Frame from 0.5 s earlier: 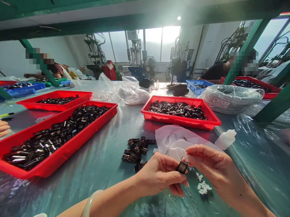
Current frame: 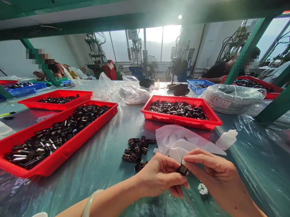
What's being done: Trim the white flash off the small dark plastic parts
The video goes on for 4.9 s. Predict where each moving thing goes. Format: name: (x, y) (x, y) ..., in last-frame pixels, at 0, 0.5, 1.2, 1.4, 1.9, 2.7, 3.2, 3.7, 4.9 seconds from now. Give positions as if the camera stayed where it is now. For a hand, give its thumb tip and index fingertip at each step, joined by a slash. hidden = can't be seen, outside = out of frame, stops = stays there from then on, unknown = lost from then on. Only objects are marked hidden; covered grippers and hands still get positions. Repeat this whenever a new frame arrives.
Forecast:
small dark plastic part: (183, 170) (180, 166) (180, 168) (180, 167) (178, 162) (184, 172) (187, 184) (187, 189) hidden
left hand: (190, 180)/(191, 184) (189, 176)/(191, 182) (188, 179)/(189, 186) (188, 179)/(190, 185) (185, 172)/(187, 178) (189, 183)/(192, 184) (192, 195)/(195, 200) (191, 200)/(198, 202) (181, 163)/(179, 165)
right hand: (186, 164)/(183, 168) (185, 168)/(179, 163) (185, 169)/(180, 174) (186, 169)/(180, 172) (193, 166)/(195, 176) (192, 165)/(199, 175) (192, 180)/(199, 186) (192, 185)/(192, 189) (202, 136)/(196, 125)

